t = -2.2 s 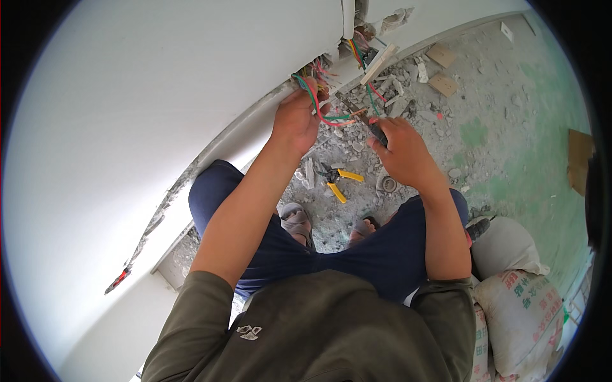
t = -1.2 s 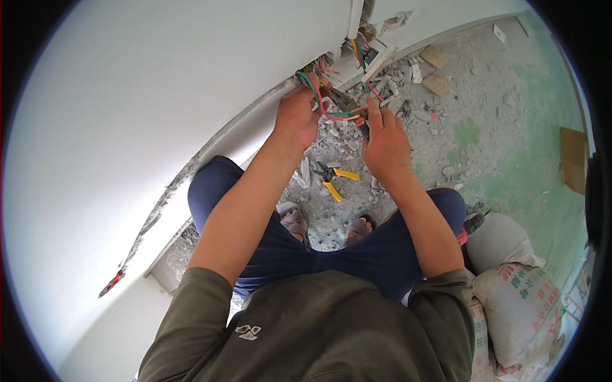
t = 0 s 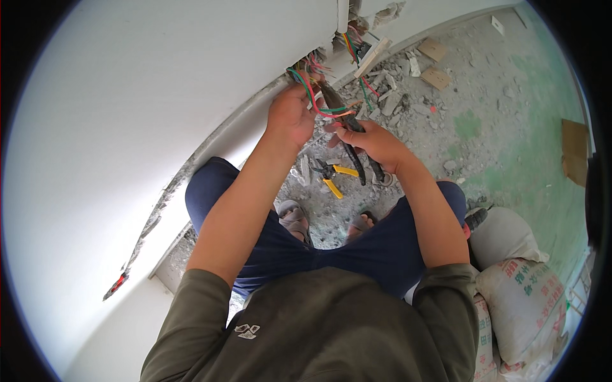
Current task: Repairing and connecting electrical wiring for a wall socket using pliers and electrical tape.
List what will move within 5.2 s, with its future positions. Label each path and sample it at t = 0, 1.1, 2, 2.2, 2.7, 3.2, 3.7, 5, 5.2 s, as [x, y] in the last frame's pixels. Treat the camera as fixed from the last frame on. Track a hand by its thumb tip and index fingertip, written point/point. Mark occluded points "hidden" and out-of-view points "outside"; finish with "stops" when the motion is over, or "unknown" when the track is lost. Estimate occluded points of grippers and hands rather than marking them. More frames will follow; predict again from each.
right hand: [339, 131]/[329, 130] [331, 124]/[322, 137] [340, 125]/[331, 138] [342, 125]/[331, 139] [341, 124]/[332, 140] [337, 132]/[324, 140] [364, 124]/[365, 106] [341, 127]/[361, 122] [337, 131]/[353, 127]

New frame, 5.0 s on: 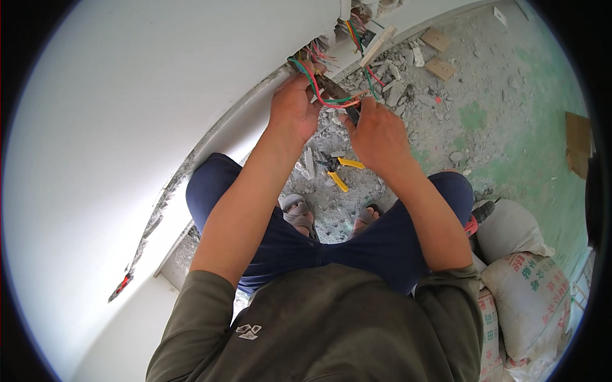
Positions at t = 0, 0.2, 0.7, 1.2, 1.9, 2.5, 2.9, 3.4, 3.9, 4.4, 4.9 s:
black-handled pliers: [351, 109] [349, 113] [348, 116] [346, 118] [352, 114] [352, 120] [370, 106] [365, 99] [364, 100] [361, 106] [349, 113]
right hand: [346, 118]/[366, 113] [342, 123]/[358, 119] [346, 113]/[340, 134] [340, 123]/[327, 135] [343, 121]/[337, 134] [357, 112]/[339, 130] [370, 117]/[371, 100] [370, 110]/[374, 99] [367, 110]/[372, 100] [357, 112]/[357, 125] [349, 114]/[331, 127]

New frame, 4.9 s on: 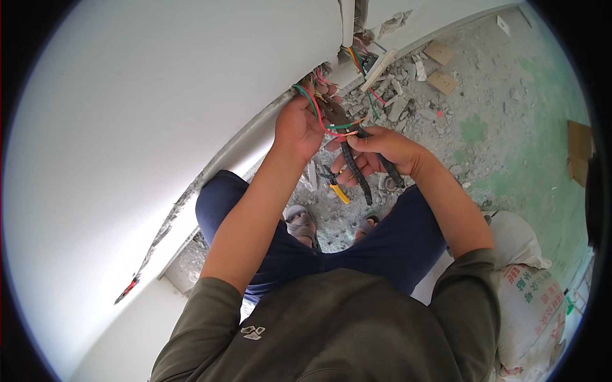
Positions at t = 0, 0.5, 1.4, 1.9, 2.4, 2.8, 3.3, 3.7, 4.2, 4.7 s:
black-handled pliers: [351, 135] [350, 135] [342, 140] [365, 122] [361, 120] [357, 127] [343, 139] [341, 140] [350, 139] [349, 137]
right hand: [350, 136]/[334, 146] [348, 139]/[332, 149] [350, 133]/[327, 151] [367, 137]/[375, 119] [365, 136]/[378, 124] [359, 140]/[374, 128] [335, 157]/[333, 155] [340, 144]/[321, 151] [345, 156]/[338, 155] [342, 145]/[337, 152]

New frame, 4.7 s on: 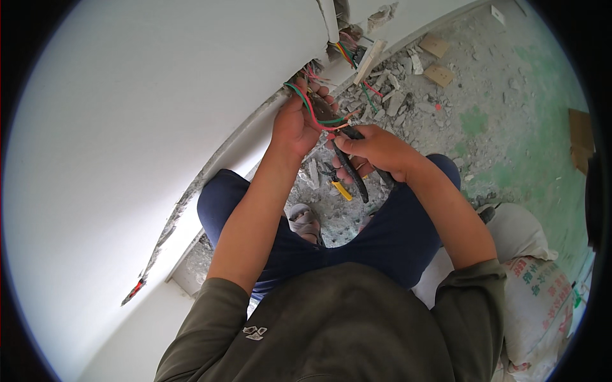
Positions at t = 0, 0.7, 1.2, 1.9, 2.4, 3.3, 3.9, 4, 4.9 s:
black-handled pliers: [344, 132] [323, 141] [352, 130] [356, 125] [362, 121] [347, 128] [340, 132] stops
bundle of red, green and yellow wires: [309, 106] [312, 105] [310, 107] [320, 102] [318, 100] [315, 103] [312, 103] stops
left hand: [298, 81]/[312, 86] [298, 80]/[313, 88] [299, 81]/[320, 87] [309, 84]/[326, 85] [307, 82]/[322, 83] [306, 83]/[316, 82] stops
right hand: [337, 140]/[334, 148] [329, 140]/[319, 153] [346, 146]/[354, 142] [348, 138]/[367, 131] [361, 132]/[364, 120] [346, 134]/[334, 140] [338, 137]/[324, 148] stops

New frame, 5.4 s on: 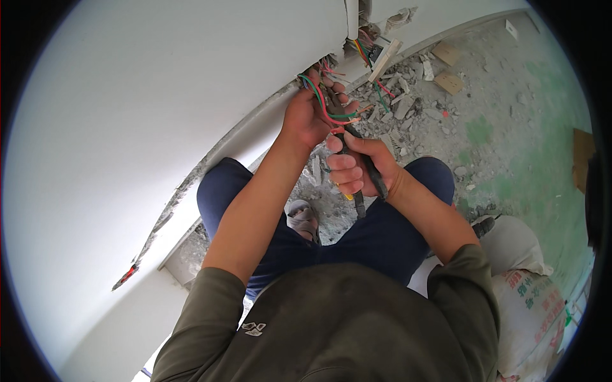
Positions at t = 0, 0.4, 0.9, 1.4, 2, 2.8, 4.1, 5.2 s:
black-handled pliers: [346, 132] [358, 132] [358, 129] [358, 134] [365, 132] [360, 123] stops
right hand: [348, 133]/[339, 146] [351, 140]/[343, 145] [351, 136]/[360, 133] [351, 142]/[346, 146] [356, 143]/[363, 133] [355, 137]/[375, 123] [359, 146]/[378, 113] [357, 145]/[376, 107]

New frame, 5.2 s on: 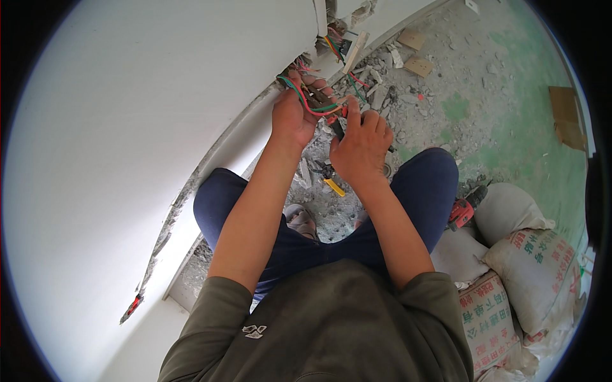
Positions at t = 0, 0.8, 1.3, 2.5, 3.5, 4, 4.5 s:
right hand: [342, 138]/[355, 98] [334, 139]/[354, 99] [341, 134]/[354, 99] [344, 141]/[332, 142] [335, 130]/[343, 128] [333, 134]/[335, 146] [329, 131]/[329, 145]

